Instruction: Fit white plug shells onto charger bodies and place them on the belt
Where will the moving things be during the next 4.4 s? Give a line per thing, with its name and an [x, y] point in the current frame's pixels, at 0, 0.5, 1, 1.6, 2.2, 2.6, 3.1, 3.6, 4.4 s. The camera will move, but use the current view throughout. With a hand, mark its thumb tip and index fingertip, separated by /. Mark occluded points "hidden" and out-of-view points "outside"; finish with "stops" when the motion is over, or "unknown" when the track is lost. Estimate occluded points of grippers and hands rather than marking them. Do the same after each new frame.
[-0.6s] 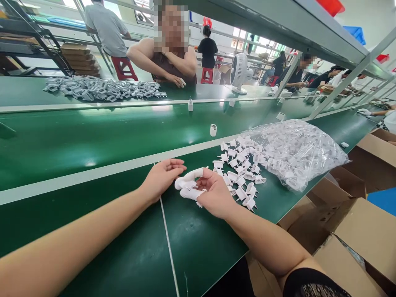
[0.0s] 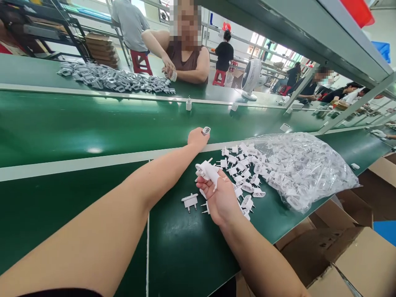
white charger body: [206, 131] [154, 200] [134, 218] [140, 216] [151, 212] [149, 201] [146, 220] [152, 225] [165, 219]
white two-pin plug shell: [204, 169] [191, 178] [175, 201] [177, 200] [176, 196] [167, 182] [172, 189] [176, 190] [176, 189]
left hand: [209, 136]/[206, 135] [168, 201]/[171, 191] [162, 216]/[167, 210] [162, 215]/[167, 210] [165, 216]/[169, 211] [157, 207]/[165, 196] [148, 230]/[148, 180] [135, 252]/[128, 211] [140, 242]/[132, 210]
right hand: [204, 172]/[204, 166] [180, 191]/[186, 180] [157, 206]/[149, 205] [165, 201]/[163, 206] [172, 204]/[168, 208] [159, 209]/[162, 181] [147, 229]/[133, 205] [148, 239]/[137, 208] [152, 232]/[135, 208]

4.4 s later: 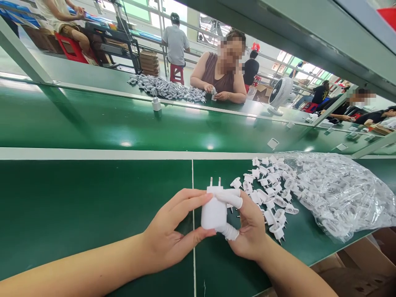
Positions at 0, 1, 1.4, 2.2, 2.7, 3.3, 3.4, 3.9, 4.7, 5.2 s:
white charger body: [214, 214] [176, 145] [151, 132] [109, 129] [109, 129] [109, 129] [109, 129] [109, 129] hidden hidden
white charger body: [273, 144] [273, 144] [273, 144] [252, 142] [233, 144] [208, 200] [207, 200] [203, 203] stops
white two-pin plug shell: [215, 190] [176, 137] [149, 125] [102, 122] [102, 122] [102, 122] [102, 122] hidden hidden hidden
white two-pin plug shell: hidden [228, 201] [221, 201] [210, 216] [222, 191] [221, 187] [219, 186] [205, 199] [201, 202] [205, 201]
left hand: [210, 226]/[215, 197] [189, 147]/[180, 137] [166, 137]/[155, 127] [253, 149]/[244, 137] [235, 149]/[230, 140] [207, 211]/[215, 186] [206, 213]/[212, 186] [207, 209]/[210, 204] [207, 210]/[208, 207] [209, 209]/[210, 208]
right hand: [217, 220]/[218, 196] [234, 208]/[229, 202] [228, 209]/[224, 205] [214, 228]/[208, 214] [223, 198]/[218, 187] [223, 194]/[222, 183] [222, 195]/[222, 184] [212, 200]/[211, 194] [212, 198]/[204, 197] [219, 202]/[215, 212]

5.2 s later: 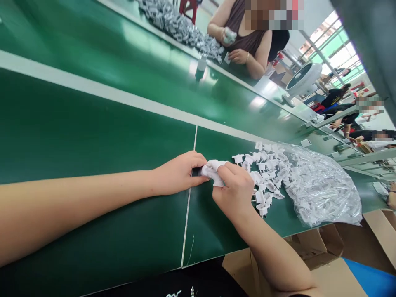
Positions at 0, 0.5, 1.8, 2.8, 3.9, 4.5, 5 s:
white charger body: [204, 172] [212, 171] [225, 170] [209, 138] [177, 70] [165, 61] [165, 61]
white two-pin plug shell: [209, 169] [234, 172] [237, 155] [214, 127] [178, 58] [160, 47] [160, 47]
white two-pin plug shell: hidden hidden hidden hidden [225, 170] [227, 169] [215, 173]
left hand: [211, 178]/[210, 177] [214, 176]/[216, 164] [213, 182]/[220, 158] [209, 139]/[199, 124] [188, 80]/[178, 62] [213, 123]/[203, 125] [211, 121]/[204, 124]
right hand: [222, 174]/[217, 182] [216, 173]/[227, 149] [215, 179]/[223, 154] [233, 165]/[227, 156] [229, 181]/[219, 170] [234, 176]/[228, 172] [219, 182]/[217, 181]

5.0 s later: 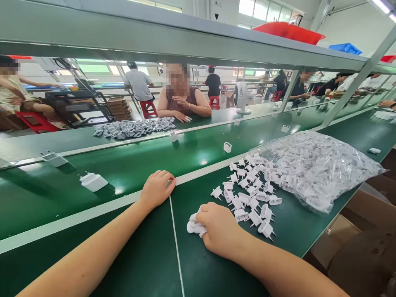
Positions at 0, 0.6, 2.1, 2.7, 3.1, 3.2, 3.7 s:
white charger body: [227, 147] [227, 147] [183, 228] [177, 228] stops
white two-pin plug shell: [196, 224] [191, 232] [190, 207] [178, 222] [176, 226] [175, 224] [179, 225]
left hand: [174, 179]/[173, 184] [213, 153]/[208, 153] [195, 234]/[199, 215] [195, 230]/[197, 224] stops
right hand: [205, 231]/[201, 231] [195, 242]/[197, 231] [192, 211]/[193, 201] [195, 217]/[184, 219] [192, 217]/[181, 216] [192, 217]/[181, 217] [194, 218]/[189, 225]

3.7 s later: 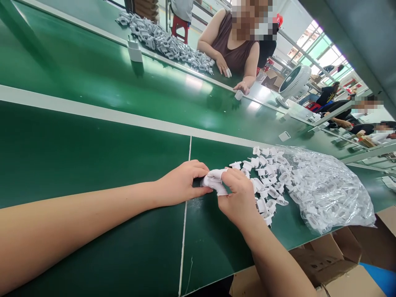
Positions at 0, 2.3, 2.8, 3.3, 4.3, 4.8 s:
white charger body: [206, 182] [181, 97] stops
white charger body: [284, 136] [284, 136] [267, 132] [255, 133] [210, 177] [201, 179]
white two-pin plug shell: [210, 179] [179, 87] stops
white two-pin plug shell: hidden [206, 188] hidden hidden [226, 167] [204, 175]
left hand: [211, 189]/[212, 186] [239, 132]/[232, 133] [257, 135]/[256, 125] [238, 132]/[236, 122] [212, 190]/[214, 177] [212, 187]/[210, 184]
right hand: [219, 180]/[211, 183] [199, 205]/[199, 183] unknown

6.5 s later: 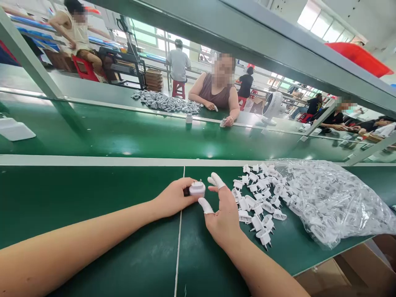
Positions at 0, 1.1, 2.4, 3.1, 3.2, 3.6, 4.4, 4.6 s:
white charger body: [197, 191] [109, 141] stops
white two-pin plug shell: [197, 185] [103, 135] [103, 135] [103, 135] [103, 135] [103, 135] hidden hidden
left hand: [202, 194]/[200, 190] [209, 201]/[211, 193] [200, 194]/[202, 179] [210, 213]/[210, 213] [208, 206]/[213, 207] [213, 214]/[211, 212] [199, 198]/[206, 199] [200, 199]/[204, 201]
right hand: [206, 199]/[208, 181] [209, 194]/[183, 199] [219, 182]/[192, 188] [200, 195]/[209, 178] [202, 195]/[213, 176] [200, 196]/[216, 175] [201, 197]/[210, 177] [203, 192]/[197, 185]

